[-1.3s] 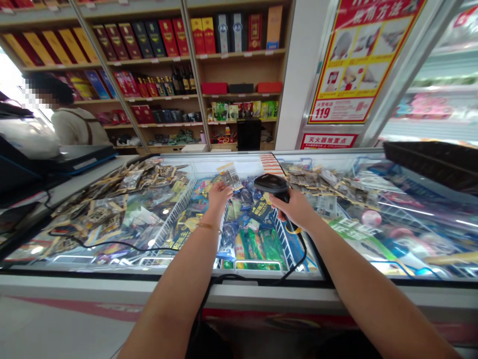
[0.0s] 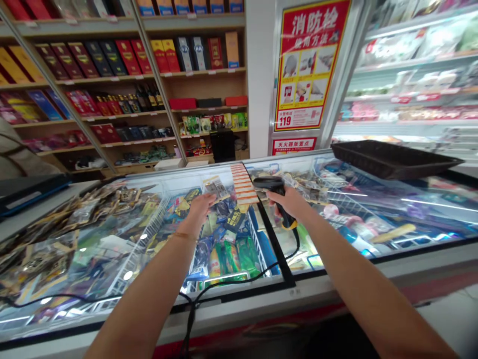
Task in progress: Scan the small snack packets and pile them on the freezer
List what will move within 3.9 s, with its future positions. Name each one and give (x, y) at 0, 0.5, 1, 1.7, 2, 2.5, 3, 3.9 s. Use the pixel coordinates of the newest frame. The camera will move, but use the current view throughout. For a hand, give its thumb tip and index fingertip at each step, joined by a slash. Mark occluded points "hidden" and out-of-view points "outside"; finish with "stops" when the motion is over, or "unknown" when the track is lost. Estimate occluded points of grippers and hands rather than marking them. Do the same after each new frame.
black and yellow barcode scanner: (274, 189) (328, 187) (294, 184) (240, 197) (244, 198) (243, 200) (240, 203) (235, 210)
small clear and gold snack packet: (217, 188) (242, 181) (263, 175) hidden hidden hidden hidden hidden
small clear and gold snack packet: hidden hidden hidden (135, 202) (142, 203) (183, 195) (201, 204) (201, 204)
right hand: (265, 195)/(271, 198) (317, 190)/(323, 196) (283, 187)/(290, 191) (230, 204)/(239, 209) (233, 203)/(242, 208) (233, 207)/(240, 210) (232, 212)/(240, 216) (231, 222)/(237, 225)

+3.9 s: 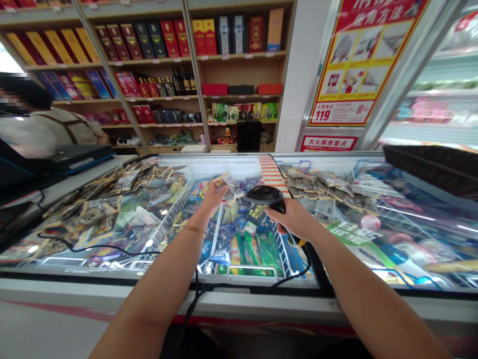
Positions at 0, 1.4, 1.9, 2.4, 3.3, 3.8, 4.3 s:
black and yellow barcode scanner: (272, 199) (391, 186) (325, 180) (278, 188) (289, 189) (289, 187) (282, 191)
small clear and gold snack packet: hidden hidden hidden (126, 183) (199, 186) (219, 180) (237, 172)
right hand: (266, 211)/(273, 216) (372, 187)/(378, 195) (310, 183)/(318, 189) (264, 192)/(274, 197) (276, 193)/(283, 198) (279, 194)/(283, 200) (273, 201)/(280, 207)

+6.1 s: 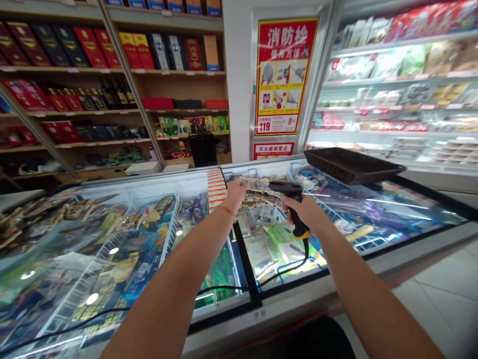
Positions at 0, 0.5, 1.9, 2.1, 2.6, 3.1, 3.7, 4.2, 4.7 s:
black and yellow barcode scanner: (291, 194) (232, 199) (205, 220) (206, 219) (274, 193) (304, 196) (222, 202) (213, 213) (217, 213)
small clear and gold snack packet: hidden hidden (164, 208) (166, 207) (219, 187) hidden hidden hidden hidden
right hand: (279, 198)/(285, 203) (221, 205)/(228, 208) (200, 233)/(206, 238) (201, 232)/(208, 237) (263, 198)/(269, 202) (291, 199)/(299, 205) (212, 209)/(219, 213) (201, 222)/(213, 224) (205, 222)/(215, 225)

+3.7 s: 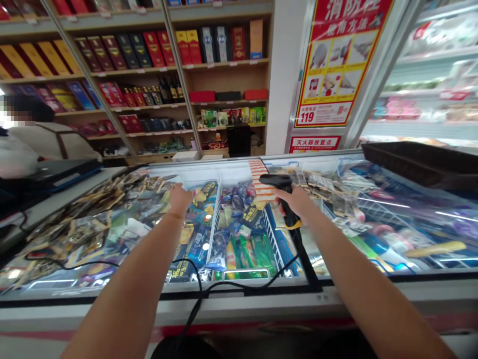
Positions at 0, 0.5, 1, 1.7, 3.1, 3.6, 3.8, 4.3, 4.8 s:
black and yellow barcode scanner: (282, 186) (272, 195) (276, 196) (281, 195) (276, 198) stops
small clear and gold snack packet: hidden hidden (152, 206) (218, 180) (218, 178) (220, 174) (226, 172) (231, 174) (231, 174)
left hand: (191, 193)/(184, 186) (133, 209)/(132, 207) (175, 198)/(162, 196) (226, 180)/(219, 178) (228, 185)/(219, 185) (226, 181)/(221, 186) (232, 182)/(225, 185) (236, 184)/(229, 188) (237, 184)/(230, 187)
right hand: (271, 192)/(278, 196) (261, 202)/(270, 206) (265, 203)/(272, 207) (270, 202)/(278, 209) (269, 208)/(272, 211) (268, 209)/(272, 211) (266, 210)/(272, 213) stops

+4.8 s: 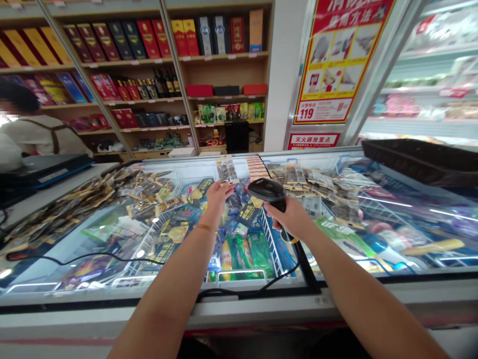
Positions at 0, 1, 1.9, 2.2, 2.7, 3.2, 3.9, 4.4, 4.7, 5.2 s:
black and yellow barcode scanner: (272, 193) (381, 181) (272, 193) (273, 196) (268, 197) (267, 197) (263, 198) (263, 198) (267, 195) (366, 179)
small clear and gold snack packet: hidden hidden (185, 195) (211, 181) (217, 182) (212, 190) (215, 179) (216, 177) (214, 179) (295, 169)
right hand: (263, 206)/(272, 212) (359, 184)/(367, 192) (260, 200)/(267, 204) (263, 203)/(271, 208) (261, 206)/(267, 212) (259, 207)/(268, 213) (255, 212)/(264, 217) (255, 212)/(264, 219) (260, 205)/(267, 210) (348, 183)/(353, 187)

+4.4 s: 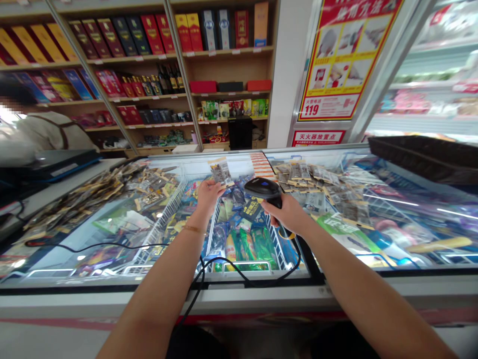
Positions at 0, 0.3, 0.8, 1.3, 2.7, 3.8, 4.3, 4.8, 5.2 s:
black and yellow barcode scanner: (268, 191) (273, 189) (373, 173) (357, 176) (282, 186) (274, 190) (340, 172) (354, 173) (291, 173)
small clear and gold snack packet: (221, 172) (219, 174) (300, 164) (304, 168) hidden hidden hidden hidden hidden
small clear and gold snack packet: hidden hidden hidden hidden (232, 177) (233, 176) (277, 167) (303, 166) hidden
left hand: (222, 183)/(214, 183) (222, 182)/(214, 186) (294, 167)/(288, 166) (297, 165)/(295, 165) (228, 178)/(228, 175) (232, 183)/(227, 176) (279, 169)/(273, 165) (295, 163)/(292, 159) (220, 174)/(213, 166)
right hand: (260, 205)/(269, 212) (265, 198)/(272, 204) (354, 177)/(360, 182) (341, 179)/(348, 184) (272, 192)/(279, 197) (265, 201)/(274, 205) (325, 177)/(333, 183) (339, 178)/(344, 182) (282, 178)/(288, 182)

